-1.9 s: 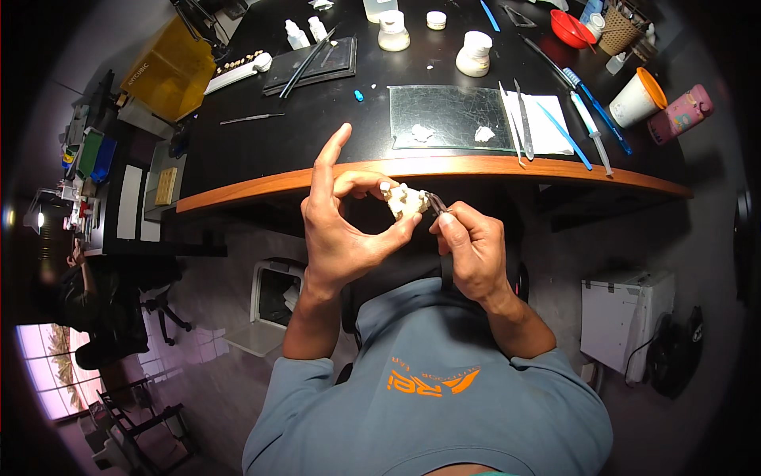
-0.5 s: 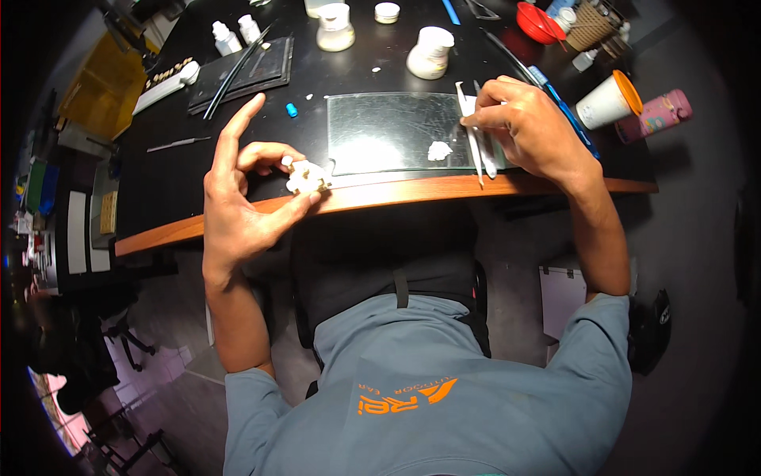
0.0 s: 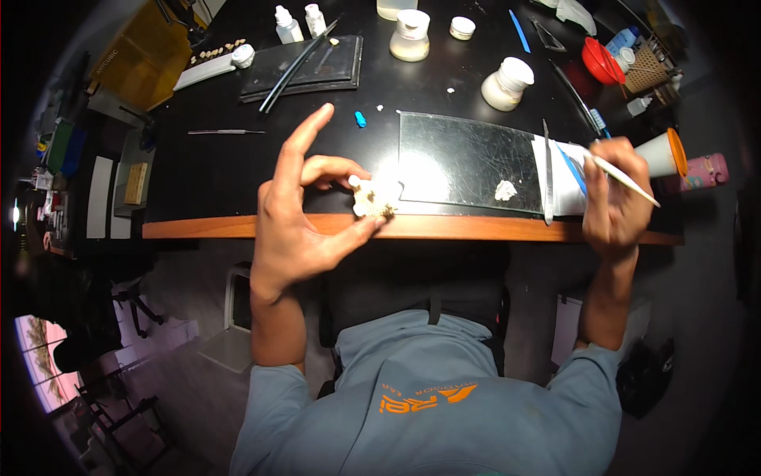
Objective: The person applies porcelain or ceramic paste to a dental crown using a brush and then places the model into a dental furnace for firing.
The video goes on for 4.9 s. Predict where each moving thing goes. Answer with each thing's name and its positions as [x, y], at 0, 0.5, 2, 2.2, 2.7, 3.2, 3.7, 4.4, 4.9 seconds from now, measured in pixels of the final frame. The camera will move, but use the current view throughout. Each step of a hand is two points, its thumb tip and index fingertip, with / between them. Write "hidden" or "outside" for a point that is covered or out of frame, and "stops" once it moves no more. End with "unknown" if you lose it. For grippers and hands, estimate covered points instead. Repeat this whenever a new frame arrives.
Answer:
white double-ended modelling spatula: [611, 170] [507, 229] [445, 255] [443, 255] [444, 255] [483, 242] [482, 245] [440, 260] [440, 259]
right hand: [586, 162]/[595, 155] [485, 222]/[490, 212] [423, 254]/[435, 253] [423, 253]/[434, 252] [423, 255]/[434, 254] [462, 237]/[470, 234] [457, 240]/[465, 237] [418, 256]/[431, 252] [418, 254]/[431, 253]

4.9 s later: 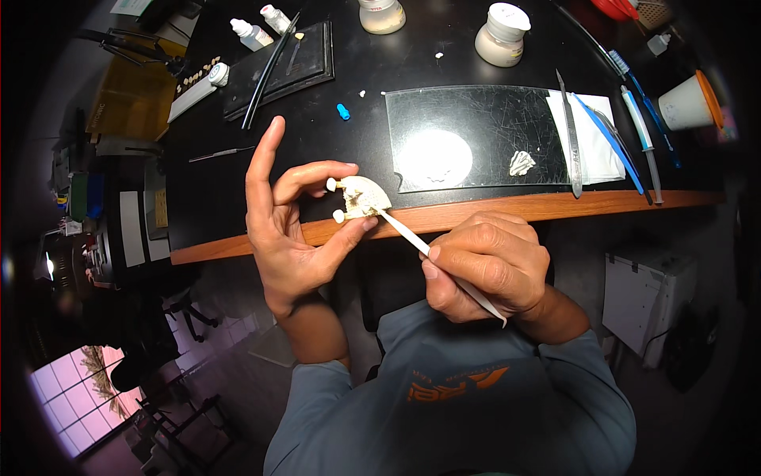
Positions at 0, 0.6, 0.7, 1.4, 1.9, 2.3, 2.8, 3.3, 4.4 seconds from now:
right hand: [425, 255]/[435, 256] [425, 258]/[435, 259] [425, 257]/[433, 260] [427, 255]/[438, 257] [428, 260]/[438, 261] [438, 262]/[445, 263] [433, 267]/[435, 269] stops

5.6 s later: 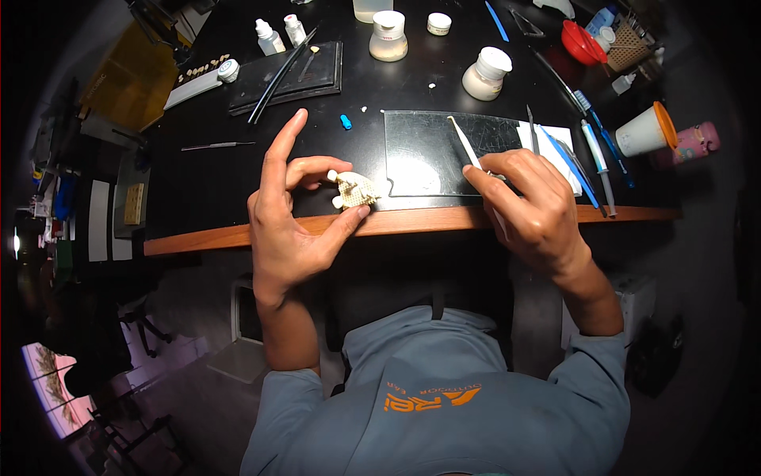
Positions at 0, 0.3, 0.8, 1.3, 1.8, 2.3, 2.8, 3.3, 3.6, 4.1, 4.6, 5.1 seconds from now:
cream honeycomb firing tray with pegs and dental crown: [356, 190] [355, 184] [357, 182] [360, 184] [365, 184] [351, 185] [343, 188] [376, 133] [414, 107] [504, 114] [546, 165] [501, 255]
white double-ended modelling spatula: [473, 159] [464, 143] [462, 156] [464, 155] [467, 156] [467, 156] [467, 156] [467, 156] [467, 156] hidden hidden hidden
left hand: [359, 206]/[298, 111] [362, 197]/[307, 106] [370, 195]/[313, 104] [368, 194]/[311, 104] [370, 192]/[315, 101] [356, 194]/[307, 110] [351, 198]/[293, 112] [384, 145]/[322, 38] [421, 122]/[363, 20] [498, 137]/[459, 34] [571, 194]/[515, 69] [502, 272]/[378, 202]
right hand: [487, 190]/[476, 168] [481, 166]/[467, 144] [473, 164]/[469, 149] [475, 164]/[465, 141] [510, 178]/[496, 154] [631, 200]/[631, 187] [625, 182]/[625, 173] [612, 163]/[605, 156] [607, 174]/[600, 169] [601, 174]/[591, 173] [589, 184]/[581, 182] [592, 167]/[584, 158]

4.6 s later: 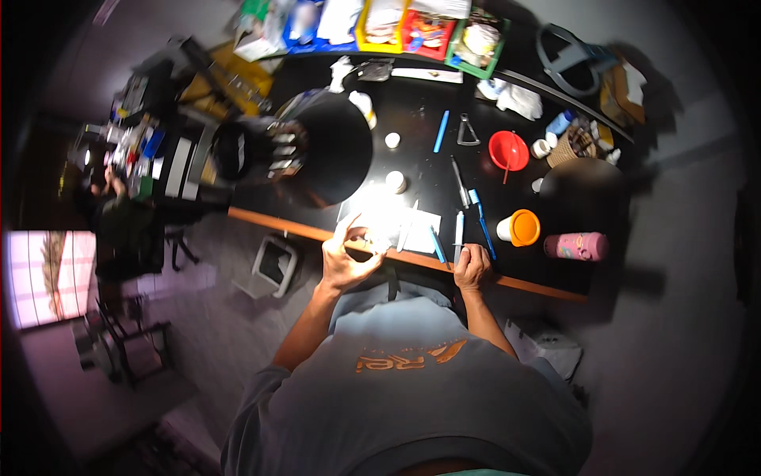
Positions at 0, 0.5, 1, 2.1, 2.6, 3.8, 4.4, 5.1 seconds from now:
cream honeycomb firing tray with pegs and dental crown: [360, 238] [335, 257] [273, 282] [176, 380] [146, 376] [96, 324] [89, 313] [88, 310]
left hand: [380, 249]/[359, 207] [342, 263]/[307, 238] [283, 283]/[242, 270] [181, 380]/[172, 389] [148, 375]/[141, 382] [98, 324]/[94, 327] [90, 313]/[87, 315] [89, 308]/[88, 318]
right hand: [465, 248]/[464, 245] [483, 238]/[483, 230] [372, 216]/[368, 207] [266, 232]/[269, 228] [197, 275]/[200, 276] [120, 284]/[121, 284] [112, 284]/[114, 284] [101, 300]/[102, 302]

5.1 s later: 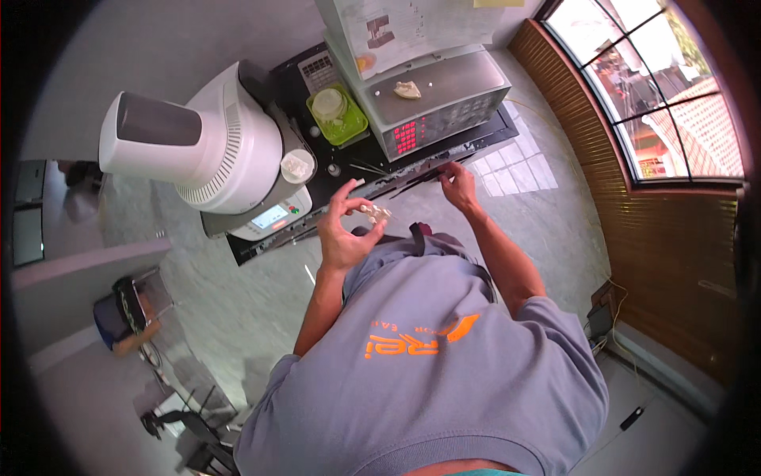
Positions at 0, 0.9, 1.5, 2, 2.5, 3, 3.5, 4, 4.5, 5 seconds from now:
cream honeycomb firing tray with pegs and dental crown: [376, 213] [383, 201] [389, 206] [385, 206] [370, 210] [375, 202] [378, 204] [378, 207] [375, 207] [388, 207]
left hand: [380, 219]/[352, 177] [388, 207]/[357, 169] [393, 213]/[364, 173] [389, 213]/[358, 175] [377, 216]/[343, 181] [380, 209]/[346, 173] [382, 211]/[350, 174] [383, 213]/[350, 176] [381, 214]/[348, 178] [395, 214]/[362, 178]
right hand: [442, 175]/[440, 167] [460, 159]/[462, 144] [445, 157]/[442, 137] [447, 157]/[444, 136] [447, 156]/[444, 135] [444, 155]/[442, 134] [444, 155]/[442, 134] [444, 155]/[440, 133] [443, 156]/[441, 134] [449, 151]/[446, 130]

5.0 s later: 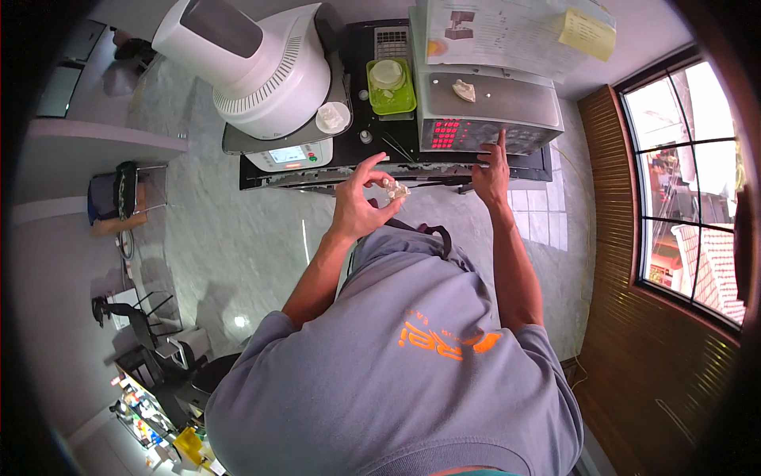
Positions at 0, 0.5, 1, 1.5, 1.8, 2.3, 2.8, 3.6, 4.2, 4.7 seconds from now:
cream honeycomb firing tray with pegs and dental crown: [396, 189] [396, 187] [400, 183] [394, 183] [399, 177] [400, 177] [401, 184] [425, 165] [479, 147] [524, 143]
left hand: [400, 200]/[383, 152] [400, 197]/[383, 151] [404, 193]/[388, 146] [397, 191]/[379, 146] [402, 187]/[386, 141] [401, 186]/[386, 140] [404, 194]/[388, 148] [425, 174]/[422, 124] [478, 157]/[481, 105] [523, 154]/[518, 105]
right hand: [477, 165]/[482, 144] [477, 167]/[482, 146] [475, 167]/[480, 148] [472, 168]/[480, 144] [481, 168]/[494, 139] [505, 161]/[512, 144] [491, 170]/[492, 161] [445, 175]/[443, 166] [490, 160]/[486, 150] [533, 151]/[527, 145]

